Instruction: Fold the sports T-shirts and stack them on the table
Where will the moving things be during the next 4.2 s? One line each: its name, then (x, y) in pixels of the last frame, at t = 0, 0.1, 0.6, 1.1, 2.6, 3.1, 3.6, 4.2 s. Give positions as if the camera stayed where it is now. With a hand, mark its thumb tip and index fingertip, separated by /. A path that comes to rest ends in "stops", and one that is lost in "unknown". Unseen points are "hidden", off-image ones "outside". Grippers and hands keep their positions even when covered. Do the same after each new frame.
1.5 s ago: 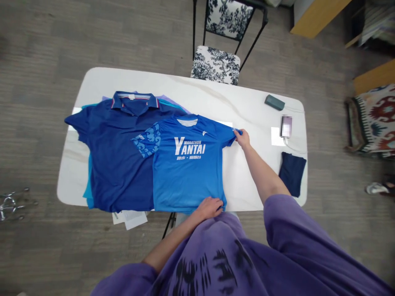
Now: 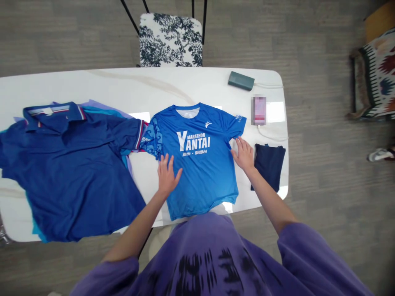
bright blue Yantai Marathon T-shirt: (196, 160) (196, 159) (196, 165) (196, 165) (192, 157) (189, 161) (195, 169) (207, 166)
left hand: (181, 170)/(173, 156) (184, 191)/(177, 177) (175, 193)/(170, 179) (170, 143)/(159, 131) (134, 133)/(134, 131) (135, 138)/(131, 133) (156, 130)/(153, 119) (190, 158)/(189, 147)
right hand: (233, 152)/(237, 140) (229, 167)/(231, 155) (226, 190)/(225, 179) (238, 145)/(243, 135) (166, 219)/(168, 216) (166, 226)/(163, 223) (178, 237)/(171, 229) (200, 219)/(198, 214)

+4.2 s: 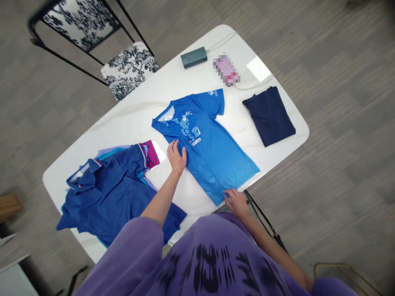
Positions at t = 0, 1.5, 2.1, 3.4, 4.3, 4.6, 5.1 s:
bright blue Yantai Marathon T-shirt: (204, 146) (187, 144) (200, 144) (199, 152) (197, 150) (197, 146) (194, 150)
left hand: (185, 147)/(178, 139) (186, 166)/(175, 154) (181, 138)/(174, 135) (175, 122)/(172, 121) (187, 100)/(183, 101) (182, 99)/(178, 97) (191, 122)/(186, 108)
right hand: (226, 196)/(222, 193) (175, 132)/(173, 124) (248, 161)/(251, 155) (239, 187)/(237, 184) (236, 176)/(237, 171) (237, 177)/(237, 171) (238, 180)/(239, 172)

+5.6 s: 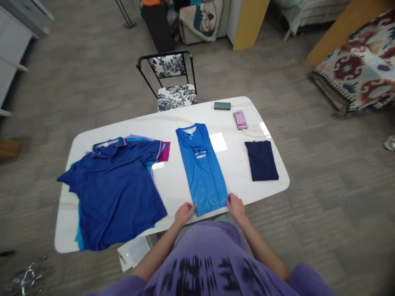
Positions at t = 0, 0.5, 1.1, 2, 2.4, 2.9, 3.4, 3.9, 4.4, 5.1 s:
bright blue Yantai Marathon T-shirt: (202, 169) (201, 173) (196, 187) (197, 161) (196, 159) (197, 162) (252, 214) (264, 162) (261, 159) (261, 159)
left hand: (197, 207)/(191, 210) (201, 227)/(198, 226) (183, 248)/(186, 244) (181, 144)/(176, 144) (182, 143)/(178, 143) (175, 166)/(173, 165) (232, 213)/(224, 209) (243, 152)/(235, 150) (200, 209)/(195, 210) (148, 218)/(151, 217)
right hand: (228, 201)/(228, 201) (230, 214)/(225, 208) (226, 237)/(222, 235) (205, 140)/(210, 138) (205, 140)/(206, 138) (217, 159)/(220, 157) (304, 209)/(302, 201) (279, 144)/(284, 136) (261, 158)/(261, 149) (166, 175)/(170, 173)

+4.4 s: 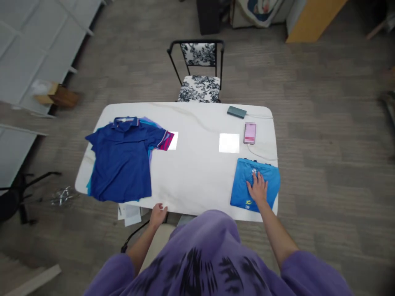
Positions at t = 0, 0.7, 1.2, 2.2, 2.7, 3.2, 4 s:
dark blue polo shirt with striped trim: (122, 159) (126, 161) (128, 161) (176, 170) (195, 173) (197, 172) (197, 166)
left hand: (169, 206)/(164, 205) (132, 194)/(135, 193) (122, 201)/(126, 201) (199, 218)/(200, 216) (186, 171)/(186, 166) (186, 135)/(183, 127) (174, 158)/(171, 151)
right hand: (249, 182)/(254, 173) (154, 165)/(158, 165) (135, 141)/(141, 142) (220, 150)/(222, 152) (220, 158)/(220, 153) (200, 138)/(205, 133) (203, 132)/(208, 127)

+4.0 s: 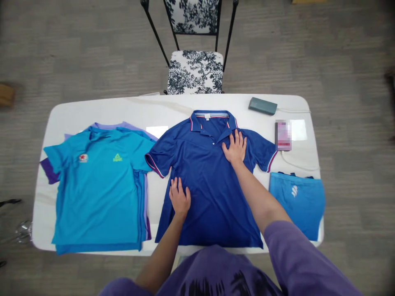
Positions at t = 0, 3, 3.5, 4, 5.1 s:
dark blue polo shirt with striped trim: (209, 179) (167, 229) (177, 213) (170, 225) (210, 188)
right hand: (225, 144)/(231, 134) (151, 272)/(155, 266) (152, 275)/(152, 272) (158, 283)/(160, 280) (269, 141)/(271, 141)

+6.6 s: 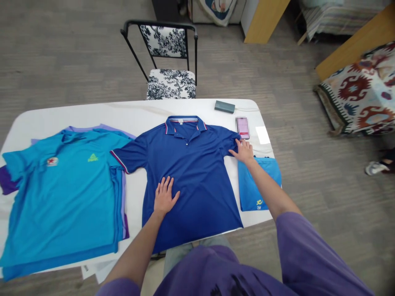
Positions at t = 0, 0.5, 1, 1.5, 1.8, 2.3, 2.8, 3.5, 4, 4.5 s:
dark blue polo shirt with striped trim: (189, 181) (190, 183) (189, 181) (188, 178) (183, 180) (183, 173) (183, 165) (184, 170) (184, 178) (175, 180)
left hand: (178, 191)/(174, 177) (170, 192)/(164, 178) (170, 192)/(163, 178) (157, 160)/(152, 150) (161, 139)/(159, 133) (170, 121)/(167, 124) (170, 118)/(164, 112) (171, 121)/(165, 112) (110, 151)/(106, 151) (117, 153)/(115, 156)
right hand: (231, 149)/(236, 139) (234, 136)/(235, 135) (237, 136)/(239, 128) (212, 155)/(218, 137) (203, 136)/(205, 127) (190, 126)/(189, 123) (186, 128)/(187, 118) (185, 129)/(187, 120) (161, 206)/(162, 205) (128, 251)/(133, 244)

